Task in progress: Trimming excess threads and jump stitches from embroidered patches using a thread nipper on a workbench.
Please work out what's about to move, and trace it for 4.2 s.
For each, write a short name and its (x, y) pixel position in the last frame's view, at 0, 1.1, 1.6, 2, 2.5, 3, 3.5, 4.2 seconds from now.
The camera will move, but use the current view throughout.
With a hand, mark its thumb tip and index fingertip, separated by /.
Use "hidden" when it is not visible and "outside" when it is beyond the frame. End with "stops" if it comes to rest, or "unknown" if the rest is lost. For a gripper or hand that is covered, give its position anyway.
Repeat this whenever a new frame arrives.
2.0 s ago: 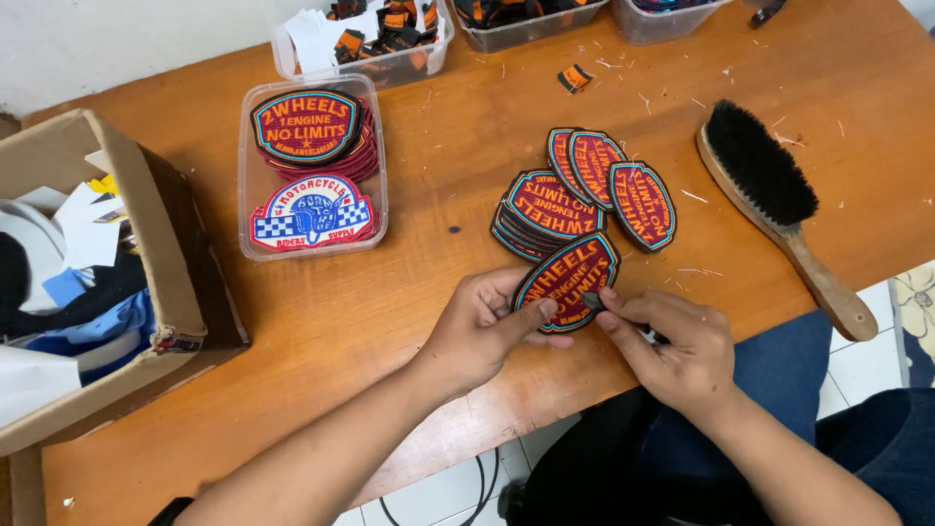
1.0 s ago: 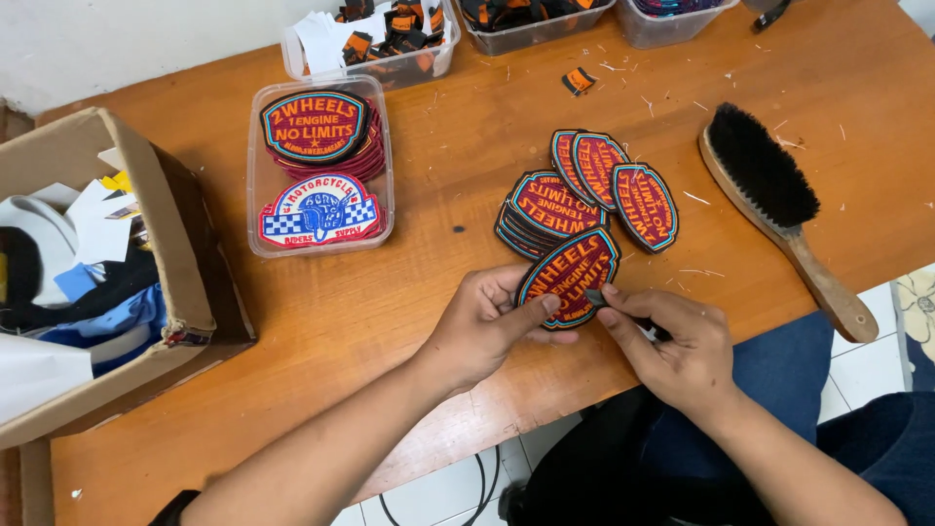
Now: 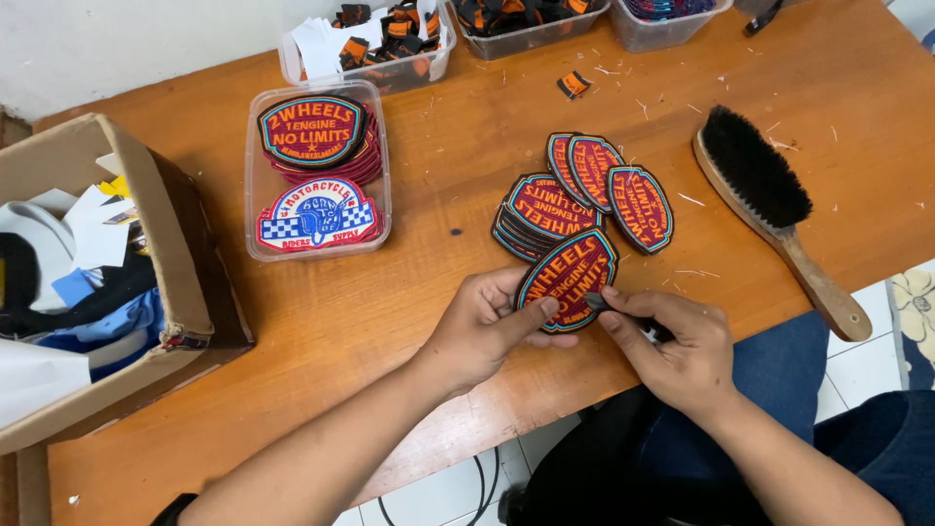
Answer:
red embroidered "2 Wheels" patch: (567, 282) (568, 282) (568, 282) (570, 282) (585, 306) (574, 311) (571, 313) (555, 297)
black thread nipper: (631, 317) (630, 317) (630, 317) (648, 308) (651, 310) (642, 320) stops
left hand: (563, 303)/(579, 283) (564, 303)/(580, 283) (563, 302)/(579, 285) (562, 302)/(578, 283) (595, 354)/(602, 298) (574, 295)/(593, 303) (564, 289)/(586, 303) (566, 304)/(575, 285)
right hand: (605, 308)/(609, 302) (606, 306)/(606, 302) (603, 310)/(606, 300) (632, 296)/(629, 285) (614, 297)/(615, 286) (618, 299)/(598, 303) (619, 300)/(603, 307) (615, 319)/(630, 282)

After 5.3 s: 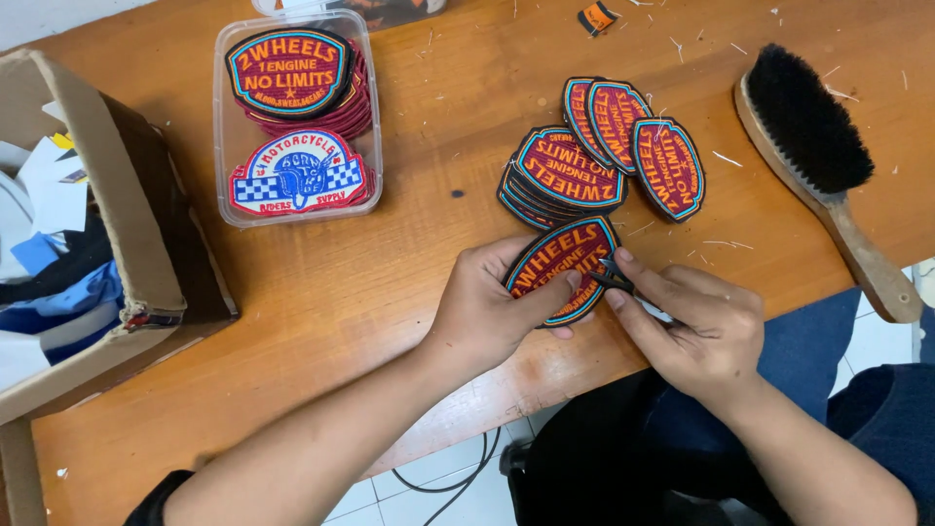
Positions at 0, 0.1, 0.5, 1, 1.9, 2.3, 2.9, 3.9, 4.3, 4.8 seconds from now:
red embroidered "2 Wheels" patch: (562, 272) (563, 271) (560, 271) (564, 272) (559, 272) (559, 275) (562, 270) (564, 270) (565, 275) (584, 291)
black thread nipper: (634, 292) (634, 293) (638, 291) (637, 294) (641, 299) (637, 304) (640, 297) (640, 293) (660, 279) (702, 262)
left hand: (581, 283)/(588, 263) (579, 280)/(587, 263) (582, 282)/(586, 257) (583, 283)/(588, 261) (591, 283)/(591, 258) (585, 284)/(588, 258) (589, 277)/(590, 255) (596, 276)/(601, 254) (590, 281)/(594, 263) (587, 289)/(601, 283)
right hand: (619, 284)/(616, 258) (619, 284)/(616, 258) (615, 285)/(618, 257) (613, 286)/(618, 266) (619, 293)/(616, 276) (608, 291)/(609, 280) (620, 291)/(618, 270) (621, 285)/(615, 263) (649, 270)/(642, 252) (671, 247)/(654, 262)

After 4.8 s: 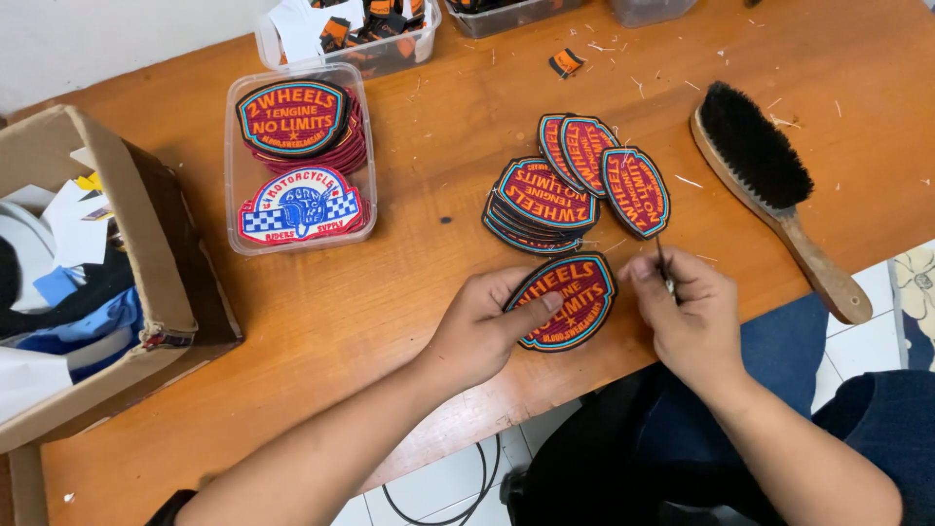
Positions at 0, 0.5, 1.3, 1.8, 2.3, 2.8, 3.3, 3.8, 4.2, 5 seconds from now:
red embroidered "2 Wheels" patch: (561, 302) (567, 302) (580, 259) (578, 261) (571, 257) (569, 260) (570, 261) (572, 266) (563, 263) (558, 260)
black thread nipper: (666, 273) (646, 294) (613, 309) (610, 310) (608, 309) (605, 309) (603, 310) (598, 318) (597, 317) (596, 309)
right hand: (638, 261)/(625, 275) (607, 280)/(608, 284) (594, 302)/(595, 271) (593, 303)/(589, 273) (595, 303)/(585, 276) (593, 308)/(583, 283) (592, 307)/(585, 284) (589, 309)/(577, 293) (588, 310)/(573, 288) (588, 305)/(572, 278)

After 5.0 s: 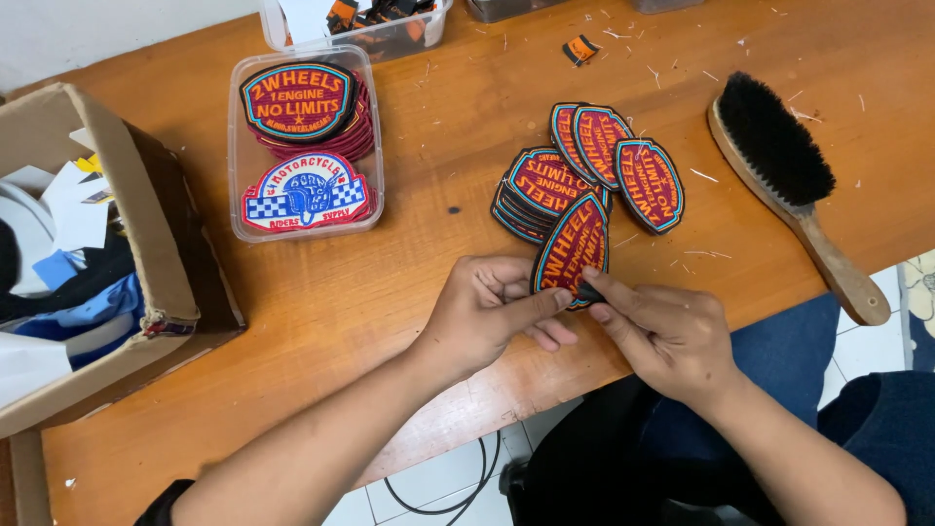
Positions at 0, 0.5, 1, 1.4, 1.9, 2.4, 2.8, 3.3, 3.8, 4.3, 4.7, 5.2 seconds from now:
red embroidered "2 Wheels" patch: (571, 254) (591, 266) (589, 291) (582, 285) (584, 270) (567, 293) (563, 302) (557, 304) (548, 292) (558, 303) (561, 303) (564, 307)
black thread nipper: (609, 305) (661, 292) (666, 291) (664, 292) (670, 295) (619, 371) (676, 287) (692, 244) (625, 296) (612, 302) (615, 303) (619, 305)
left hand: (572, 298)/(575, 295) (573, 308)/(575, 300) (556, 272)/(578, 276) (543, 260)/(565, 245) (563, 273)/(548, 233) (576, 301)/(603, 289) (605, 334)/(602, 308) (574, 333)/(581, 323) (562, 293)/(577, 300) (571, 299)/(585, 322) (569, 302)/(589, 313) (575, 306)/(591, 323)
right hand: (601, 301)/(585, 273) (638, 291)/(635, 249) (629, 283)/(633, 293) (628, 279)/(630, 298) (624, 280)/(632, 295) (613, 339)/(596, 330) (641, 275)/(651, 298) (614, 239)/(664, 266) (598, 306)/(620, 260) (596, 304)/(601, 272) stops

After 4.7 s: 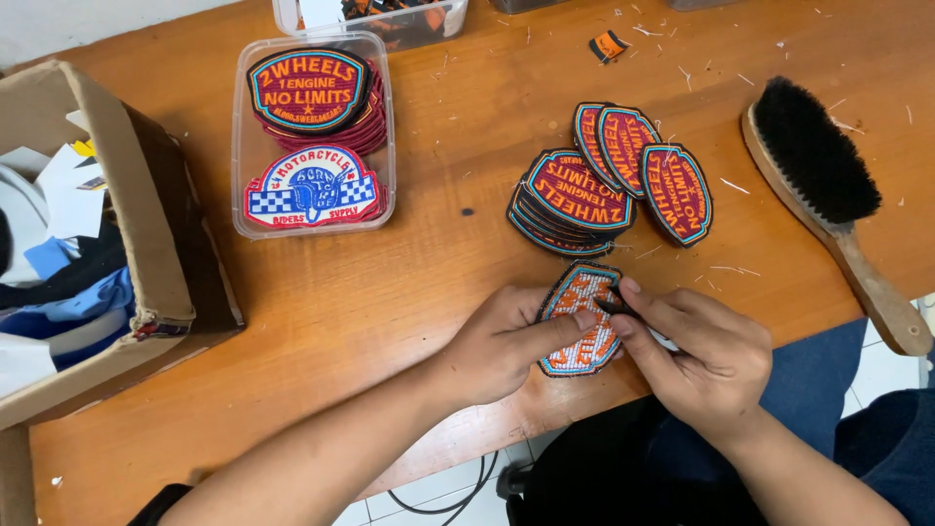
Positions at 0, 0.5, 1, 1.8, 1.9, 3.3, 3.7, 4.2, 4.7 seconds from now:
red embroidered "2 Wheels" patch: (580, 319) (584, 323) (587, 319) (583, 318) (581, 316) (590, 338) (583, 323) (576, 320) (570, 322)
black thread nipper: (637, 321) (642, 323) (642, 327) (636, 329) (635, 328) (665, 310) (683, 301) (636, 309) (633, 305)
left hand: (590, 319)/(610, 331) (596, 323)/(611, 342) (597, 329)/(619, 343) (602, 321)/(610, 348) (600, 317)/(608, 342) (601, 347)/(610, 334) (591, 317)/(600, 315) (585, 318)/(598, 294) (577, 321)/(592, 303)
right hand: (618, 319)/(631, 287) (615, 319)/(629, 290) (619, 326)/(635, 315) (616, 320)/(616, 312) (617, 319)/(611, 311) (629, 300)/(622, 299) (669, 299)/(655, 253) (629, 307)/(630, 274) (636, 311)/(626, 283)

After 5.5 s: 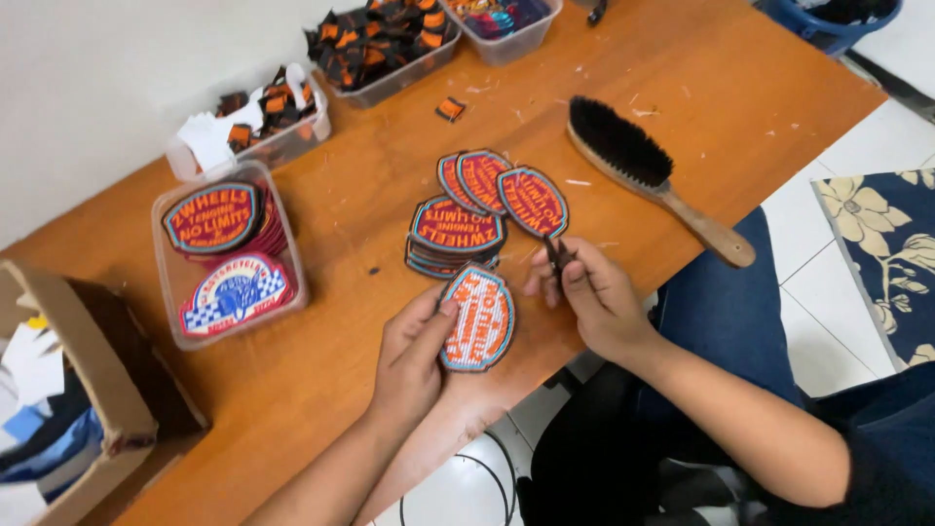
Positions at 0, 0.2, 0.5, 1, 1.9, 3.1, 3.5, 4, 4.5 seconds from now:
red embroidered "2 Wheels" patch: (475, 319) (469, 310) (471, 307) (460, 308) (476, 343) (477, 341) (478, 343) (479, 331) (483, 318)
black thread nipper: (558, 263) (550, 277) (540, 298) (545, 308) (518, 319) (523, 321) (518, 324) (523, 317) (519, 310)
left hand: (445, 300)/(467, 277) (437, 299)/(455, 271) (437, 295)/(453, 258) (447, 294)/(456, 259) (469, 321)/(487, 341) (464, 314)/(480, 342) (469, 319)/(478, 351) (467, 308)/(490, 295) (472, 307)/(488, 269)
right hand: (572, 261)/(533, 262) (568, 282)/(529, 276) (533, 307)/(511, 286) (518, 317)/(517, 275) (504, 318)/(495, 309) (506, 318)/(496, 312) (504, 317)/(497, 315) (508, 316)/(500, 306) (509, 307)/(499, 302)

